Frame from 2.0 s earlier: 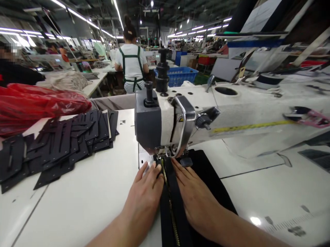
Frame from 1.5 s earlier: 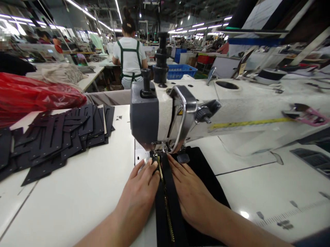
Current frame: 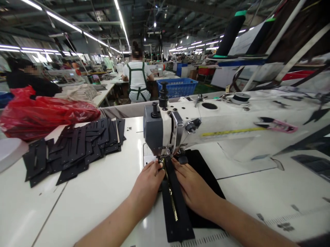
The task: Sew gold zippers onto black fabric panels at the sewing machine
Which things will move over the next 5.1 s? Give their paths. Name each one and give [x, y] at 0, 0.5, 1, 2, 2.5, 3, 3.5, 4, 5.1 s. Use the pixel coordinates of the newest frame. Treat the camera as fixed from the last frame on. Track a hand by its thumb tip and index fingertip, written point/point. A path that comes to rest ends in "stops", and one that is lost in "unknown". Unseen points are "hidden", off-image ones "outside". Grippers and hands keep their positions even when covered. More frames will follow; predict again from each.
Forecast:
black fabric panel with gold zipper: [176, 189] [182, 187] [181, 182] [172, 167] [171, 171] [172, 171] [173, 168] [171, 165] [168, 162]
left hand: [163, 176]/[168, 172] [163, 188]/[171, 183] [164, 182]/[169, 178] [160, 179]/[167, 170] [159, 187]/[170, 175] [160, 187]/[170, 175] [166, 191]/[172, 186] [163, 178]/[169, 175] [162, 170]/[166, 168]
right hand: [178, 184]/[166, 170] [185, 236]/[168, 223] [185, 224]/[171, 217] [168, 182]/[166, 175] [171, 165]/[168, 166] unknown

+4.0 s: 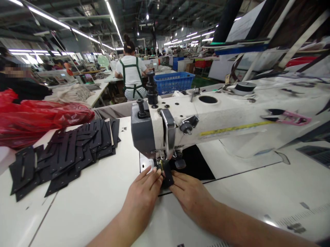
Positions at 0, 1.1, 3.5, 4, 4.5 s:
black fabric panel with gold zipper: [168, 167] [165, 165] [193, 165] [189, 171] [190, 173]
left hand: [160, 183]/[167, 179] [159, 174]/[164, 171] [159, 209]/[173, 216] [209, 228]/[217, 201] [166, 186]/[167, 181]
right hand: [171, 186]/[163, 187] [171, 170]/[163, 173] unknown

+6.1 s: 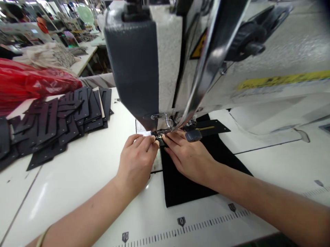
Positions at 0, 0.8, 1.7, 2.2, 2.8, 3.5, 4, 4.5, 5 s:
black fabric panel with gold zipper: [195, 136] [194, 132] [191, 134] [177, 172] [189, 178] [195, 166] [178, 181] [179, 183] [179, 179]
left hand: [154, 148]/[158, 147] [151, 147]/[157, 146] [151, 144]/[154, 144] [151, 169]/[157, 161] [171, 163]/[176, 157] [158, 148]/[167, 146] [153, 165]/[164, 160] [154, 160]/[157, 163] [155, 158]/[160, 160]
right hand: [167, 147]/[161, 141] [167, 146]/[159, 139] [170, 147]/[166, 134] [205, 220]/[182, 200] [232, 188]/[206, 177] [160, 179]/[153, 157] [207, 123]/[192, 123] [206, 132]/[197, 131] [195, 125]/[197, 128]

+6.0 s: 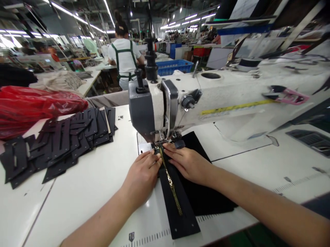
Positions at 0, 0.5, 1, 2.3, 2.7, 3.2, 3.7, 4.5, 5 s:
black fabric panel with gold zipper: [176, 184] [177, 179] [173, 181] [178, 176] [178, 175] [175, 167] [171, 156] [163, 153] [167, 158]
left hand: [159, 166]/[166, 161] [158, 163]/[165, 159] [153, 166]/[163, 155] [164, 180]/[170, 168] [166, 179]/[169, 166] [163, 172]/[166, 162] [158, 166]/[162, 160] [156, 160]/[162, 153] [161, 164]/[166, 158]
right hand: [172, 160]/[162, 153] [171, 157]/[161, 151] [168, 174]/[164, 164] [180, 222]/[172, 205] [177, 228]/[172, 203] [171, 209]/[167, 192] [164, 189]/[163, 175] [167, 165]/[161, 158] [163, 144]/[165, 149]

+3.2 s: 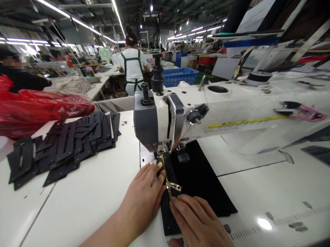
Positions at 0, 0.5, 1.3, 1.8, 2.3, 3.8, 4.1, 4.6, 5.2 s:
black fabric panel with gold zipper: [177, 180] [174, 168] [165, 163] [169, 169] [170, 161] [169, 156] [164, 159] [162, 158] [161, 158]
left hand: [165, 184]/[169, 174] [160, 177]/[164, 170] [157, 170]/[165, 164] [162, 176]/[169, 169] [152, 190]/[164, 175] [158, 166]/[162, 165] [157, 176]/[162, 170] [157, 166]/[161, 166] [157, 164]/[160, 164]
right hand: [171, 230]/[168, 208] [166, 205]/[165, 187] [169, 177]/[163, 168] [166, 153]/[168, 159] [171, 186]/[164, 175] [168, 167]/[158, 163] [171, 170]/[162, 164] [168, 160]/[158, 160] [168, 158]/[158, 158]

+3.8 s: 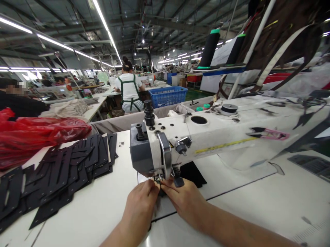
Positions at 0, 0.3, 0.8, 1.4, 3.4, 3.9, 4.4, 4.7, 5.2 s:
black fabric panel with gold zipper: [168, 180] [164, 183] [161, 182] [160, 182] [190, 197] [189, 186] [190, 185] [184, 185] [185, 181]
left hand: [158, 192]/[161, 190] [158, 204]/[162, 196] [157, 192]/[161, 191] [156, 189]/[159, 189] outside outside/[230, 232] [161, 204]/[161, 192] [159, 195]/[162, 190] [158, 196]/[163, 190]
right hand: [168, 191]/[158, 188] [170, 196]/[162, 189] [167, 184]/[157, 184] [167, 182]/[157, 182] unknown

